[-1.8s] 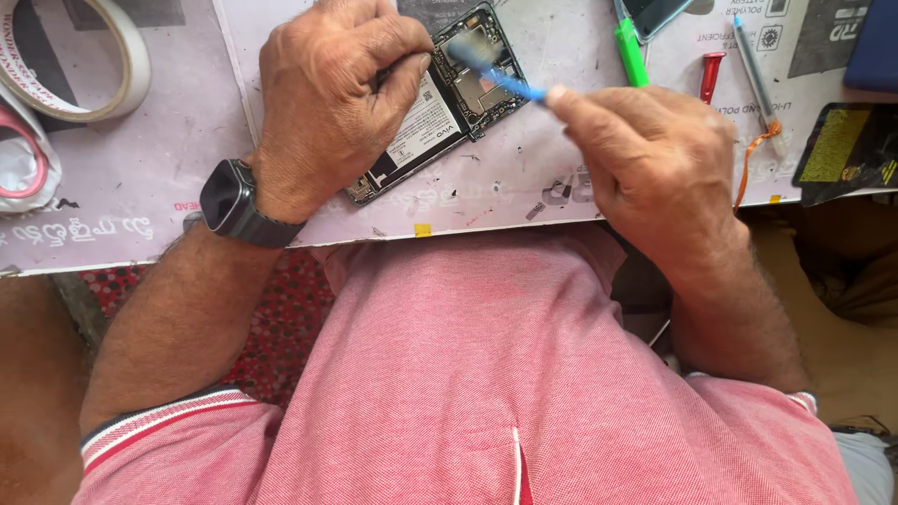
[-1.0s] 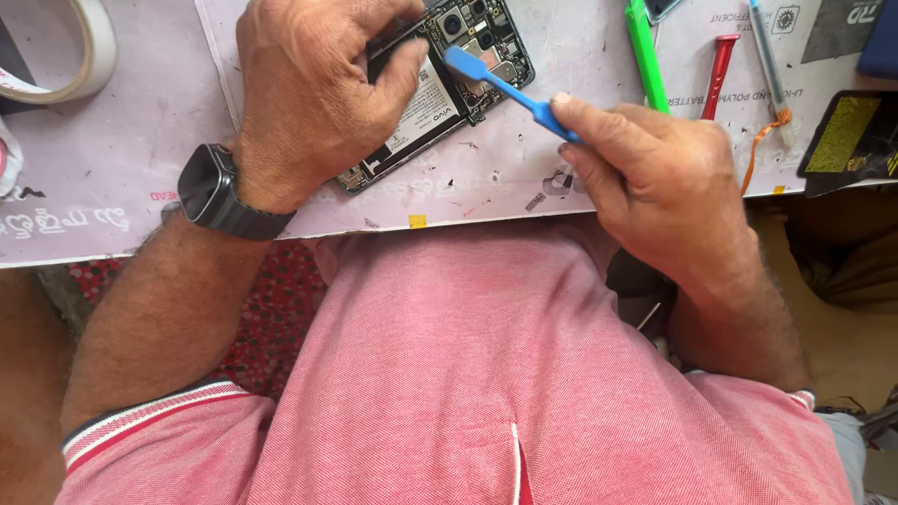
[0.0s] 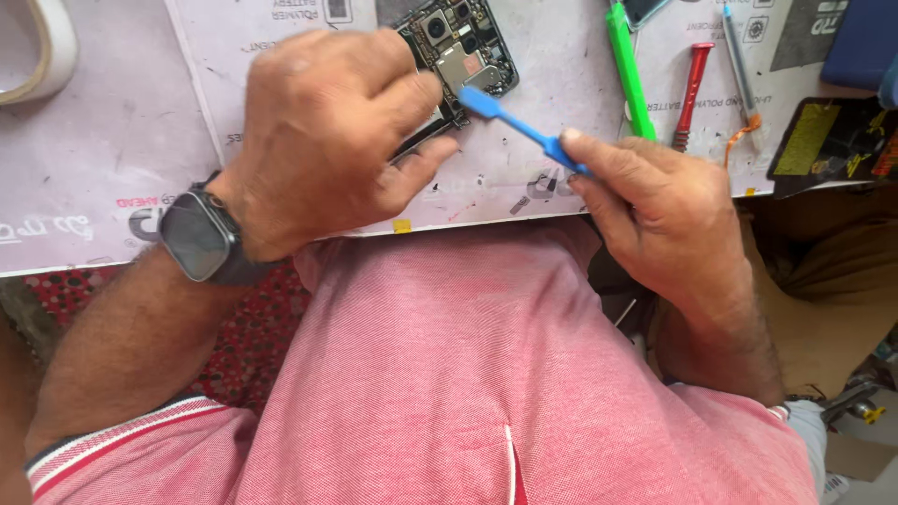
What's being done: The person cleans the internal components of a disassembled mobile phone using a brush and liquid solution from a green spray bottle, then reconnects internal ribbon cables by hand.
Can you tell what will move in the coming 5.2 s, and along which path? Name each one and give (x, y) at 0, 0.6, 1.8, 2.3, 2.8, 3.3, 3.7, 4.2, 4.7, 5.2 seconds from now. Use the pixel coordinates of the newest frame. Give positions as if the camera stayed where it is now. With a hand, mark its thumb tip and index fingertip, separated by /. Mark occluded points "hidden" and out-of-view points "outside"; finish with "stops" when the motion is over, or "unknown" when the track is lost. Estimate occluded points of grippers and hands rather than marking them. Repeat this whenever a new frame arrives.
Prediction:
blue toothbrush: (556, 149) (585, 118) (511, 86) (551, 83) (569, 138) (551, 148) (536, 135) (607, 105) (800, 17) (515, 109)
opened Vivo phone: (404, 101) (403, 94) (399, 101) (401, 99) (400, 94) (399, 101) (391, 86) stops
left hand: (434, 140)/(418, 101) (420, 150)/(410, 94) (419, 160)/(408, 106) (420, 156)/(409, 101) (416, 154)/(405, 96) (412, 147)/(395, 100) (346, 64)/(315, 55) (378, 104)/(362, 24) (405, 128)/outside (382, 55)/(368, 6)
right hand: (576, 177)/(577, 134) (596, 152)/(600, 106) (533, 126)/(531, 77) (567, 121)/(573, 73) (577, 177)/(581, 132) (572, 176)/(576, 140) (558, 160)/(560, 127) (616, 141)/(632, 102) (804, 61)/(817, 22) (541, 146)/(535, 111)

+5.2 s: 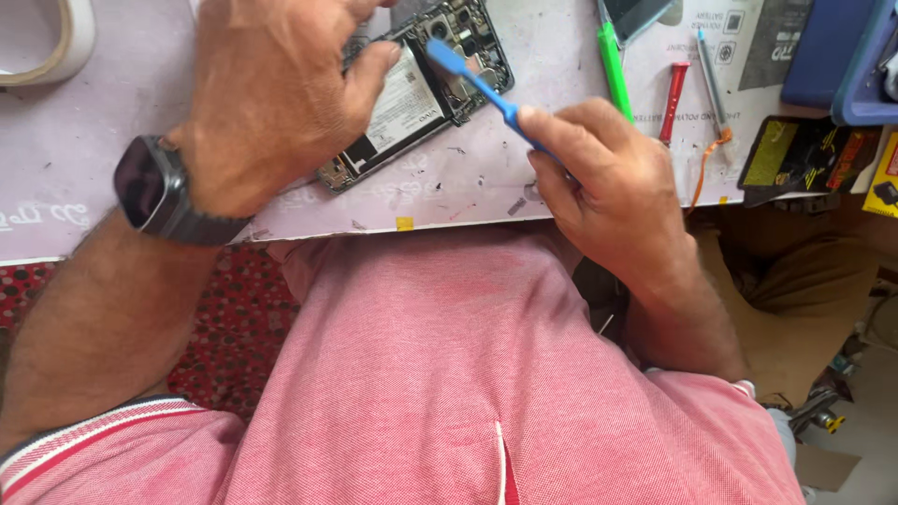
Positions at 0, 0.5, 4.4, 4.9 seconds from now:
left hand: (392, 61)/(381, 15) (403, 58)/(389, 20) (399, 21)/(410, 25) (400, 21)/(409, 26)

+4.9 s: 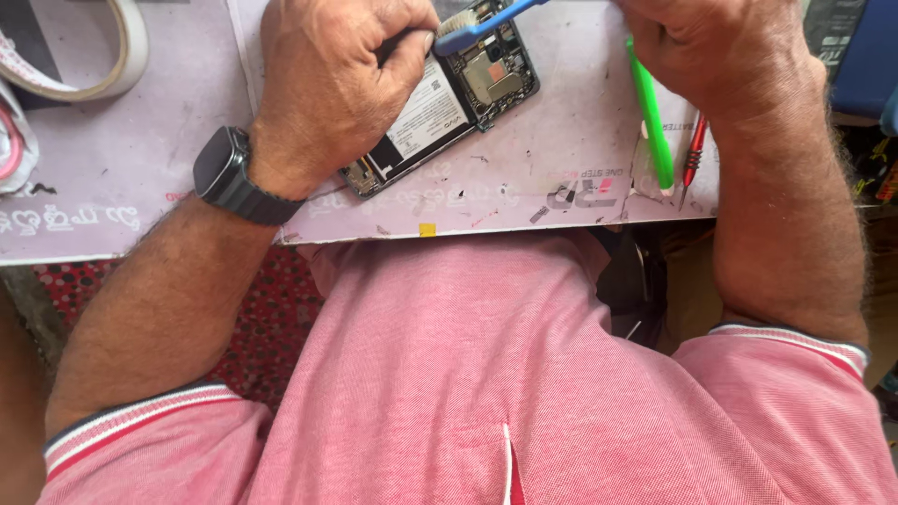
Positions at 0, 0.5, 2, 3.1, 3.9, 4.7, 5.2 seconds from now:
blue toothbrush: hidden hidden (591, 134) (558, 123) (572, 138) stops
opened Vivo phone: (427, 98) (422, 105) (410, 97) stops
left hand: (421, 36)/(430, 40) (417, 40)/(427, 35) (457, 148)/(453, 123) (435, 127)/(431, 112) (460, 146)/(453, 126) stops

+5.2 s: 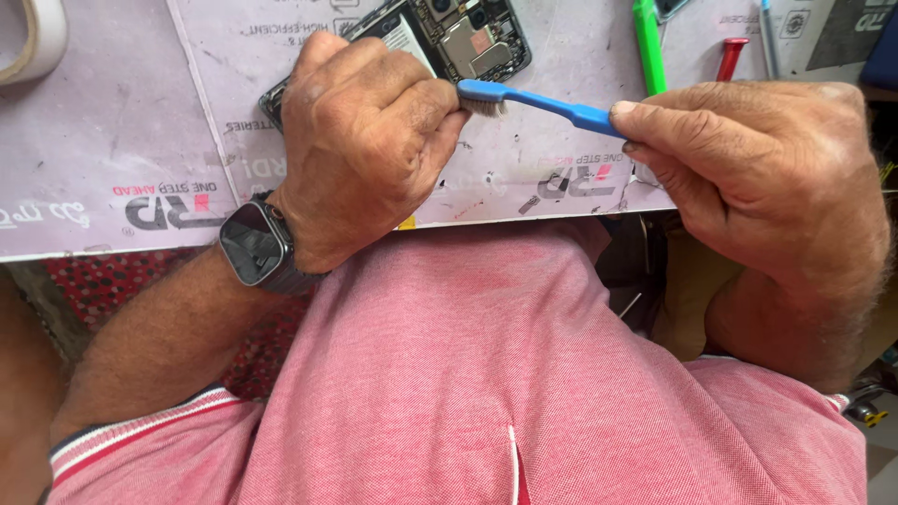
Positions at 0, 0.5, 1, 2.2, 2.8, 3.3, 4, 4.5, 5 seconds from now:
blue toothbrush: (584, 116) (637, 92) (617, 94) (568, 126) (548, 136) (574, 128) (558, 132) (564, 125) (554, 136)
opened Vivo phone: (397, 73) (400, 74) (397, 70) (384, 43) (380, 39) stops
left hand: (461, 117)/(451, 109) (465, 125)/(454, 101) (414, 138)/(397, 44) (405, 114)/(421, 101) (414, 108)/(428, 98) (413, 104)/(428, 97) (420, 107)/(428, 95) stops
right hand: (625, 143)/(634, 113) (669, 128)/(687, 104) (649, 139)/(670, 96) (589, 153)/(602, 122) (573, 167)/(576, 131) (592, 163)/(594, 128) (592, 155)/(596, 123) (594, 155)/(597, 123) (585, 155)/(591, 124)

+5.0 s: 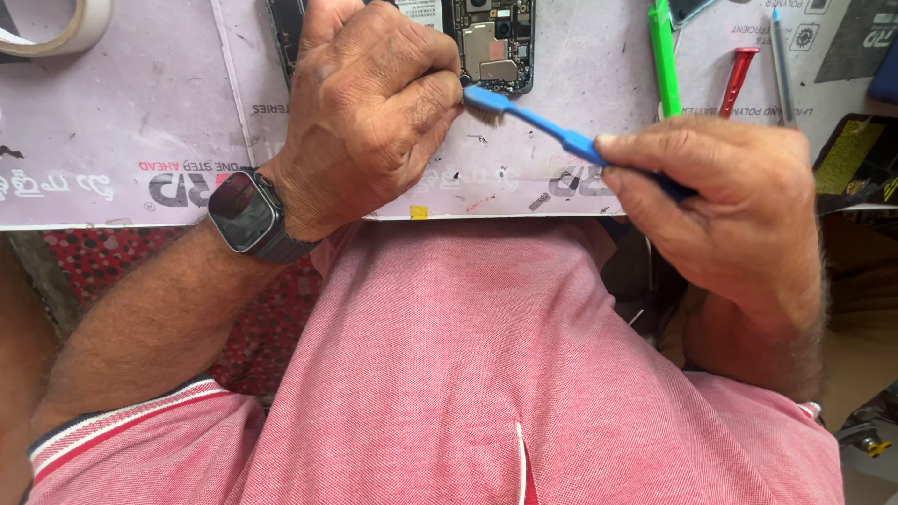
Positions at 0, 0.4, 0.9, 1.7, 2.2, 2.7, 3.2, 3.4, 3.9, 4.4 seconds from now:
blue toothbrush: (575, 143) (580, 130) (587, 123) (579, 130) (575, 129) (585, 124) (573, 124) (577, 122) (576, 130) (578, 118)

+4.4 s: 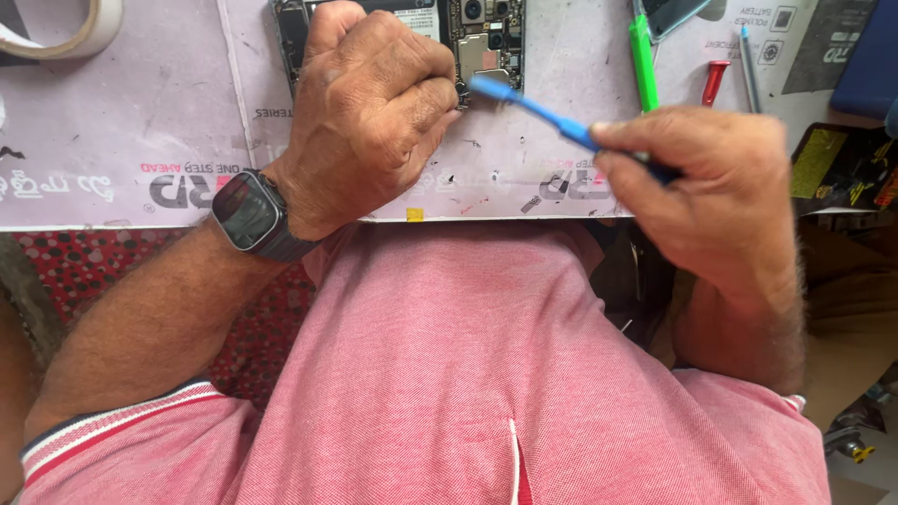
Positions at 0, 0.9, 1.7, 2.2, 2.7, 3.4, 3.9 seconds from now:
blue toothbrush: (571, 129) (562, 151) (551, 130) (572, 103) (572, 106) (544, 129) (533, 127)
left hand: (444, 110)/(449, 100) (447, 107)/(447, 100) (400, 75)/(430, 65) (434, 68)/(423, 48) (431, 65)/(429, 45) (434, 66)/(429, 55) (409, 61)/(428, 50)
right hand: (600, 156)/(603, 132) (602, 161)/(602, 133) (579, 143)/(583, 121) (610, 134)/(611, 109) (603, 137)/(602, 109) (568, 168)/(567, 141) (558, 169)/(557, 142)

